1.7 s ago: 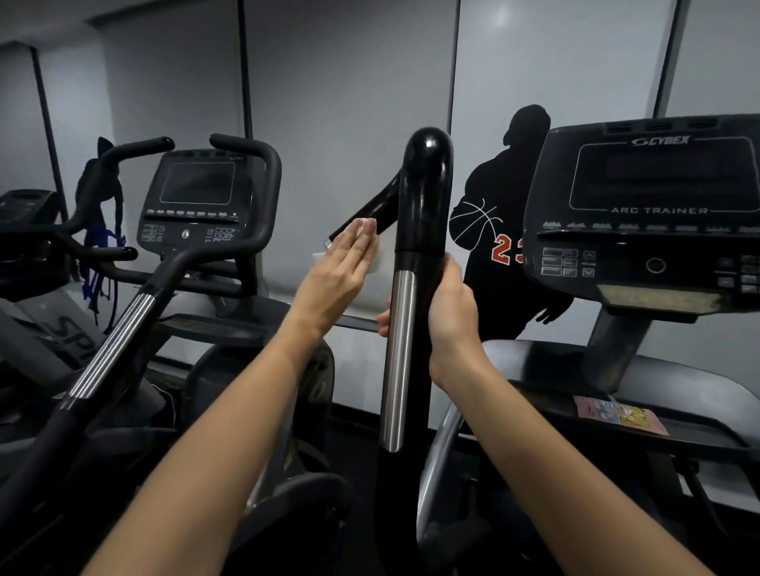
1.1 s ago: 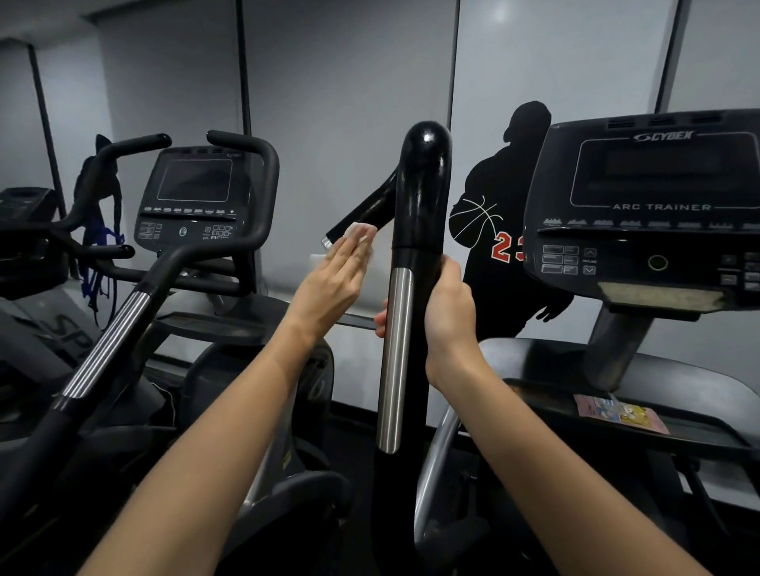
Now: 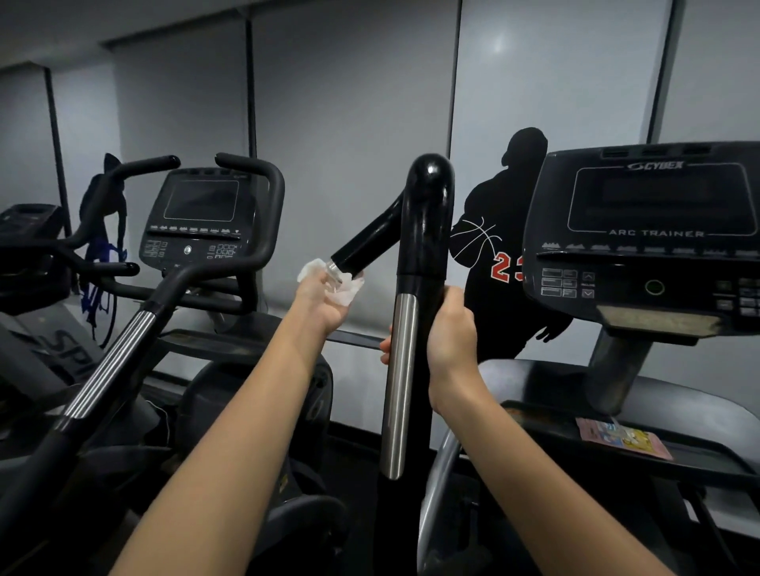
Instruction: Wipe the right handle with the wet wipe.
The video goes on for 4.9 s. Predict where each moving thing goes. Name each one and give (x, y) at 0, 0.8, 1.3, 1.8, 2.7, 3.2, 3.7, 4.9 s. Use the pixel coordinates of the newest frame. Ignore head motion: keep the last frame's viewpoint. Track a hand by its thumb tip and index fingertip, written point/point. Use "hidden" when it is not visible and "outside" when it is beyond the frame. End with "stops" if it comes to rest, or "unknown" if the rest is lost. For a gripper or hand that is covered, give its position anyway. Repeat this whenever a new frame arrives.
white wet wipe: (332, 283) (465, 282) (460, 174) (456, 222) (453, 159) (430, 168) (442, 163) (437, 263)
left hand: (335, 278)/(344, 266) (396, 255)/(425, 284) (409, 218)/(443, 273) (408, 219)/(447, 274) (401, 219)/(442, 278) (400, 224)/(444, 277) (374, 252)/(446, 290) (356, 295)/(389, 307)
right hand: (436, 293)/(395, 306) (461, 283)/(454, 282) (438, 188)/(440, 192) (448, 235)/(444, 220) (447, 178)/(441, 180) (442, 199)/(413, 180) (450, 194)/(416, 167) (438, 251)/(406, 272)

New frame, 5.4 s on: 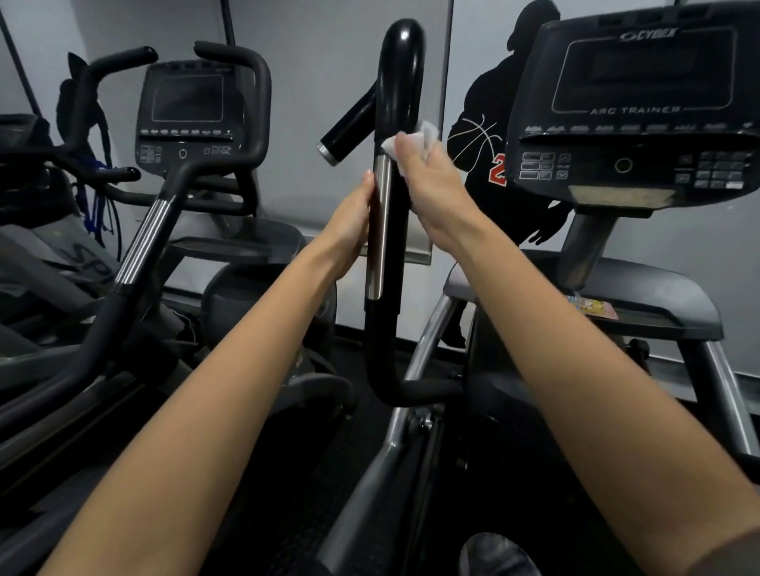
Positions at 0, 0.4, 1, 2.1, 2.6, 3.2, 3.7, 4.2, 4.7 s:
white wet wipe: (412, 143) (398, 221) (402, 185) (349, 249) (378, 234) (389, 260) (388, 281) (377, 274) (385, 369)
left hand: (372, 171)/(410, 192) (375, 167)/(403, 186) (381, 166)/(425, 197) (349, 226)/(351, 241) (390, 209)/(381, 183) (401, 244)/(395, 247) (409, 272)/(402, 277) (399, 246)/(410, 272) (404, 342)/(403, 350)
right hand: (396, 139)/(395, 145) (373, 218)/(394, 212) (378, 182)/(375, 194) (360, 326)/(376, 301) (348, 350)/(359, 344) (352, 355)/(352, 350) (356, 367)/(363, 351) (391, 236)/(379, 251) (390, 236)/(380, 247)

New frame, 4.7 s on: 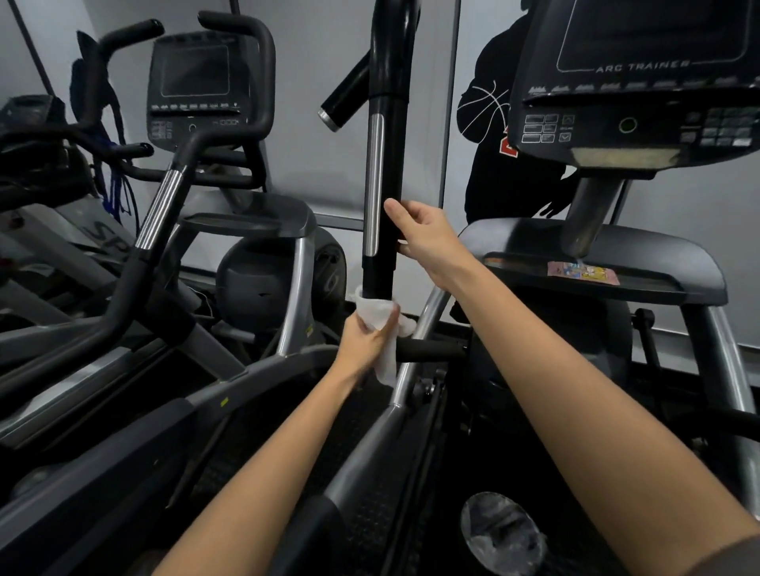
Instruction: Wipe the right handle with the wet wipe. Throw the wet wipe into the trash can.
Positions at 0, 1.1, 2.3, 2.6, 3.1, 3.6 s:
white wet wipe: (381, 327) (377, 325) (435, 370) (474, 394) (555, 451) (547, 456)
left hand: (398, 302)/(398, 310) (412, 327)/(405, 322) (434, 346)/(442, 341) (482, 356)/(482, 354) (520, 420)/(531, 418) (530, 436)/(529, 433)
right hand: (383, 200)/(376, 212) (384, 204)/(377, 218) (439, 284)/(435, 279) (484, 379)/(487, 359) (577, 438)/(588, 436) (565, 458)/(556, 448)

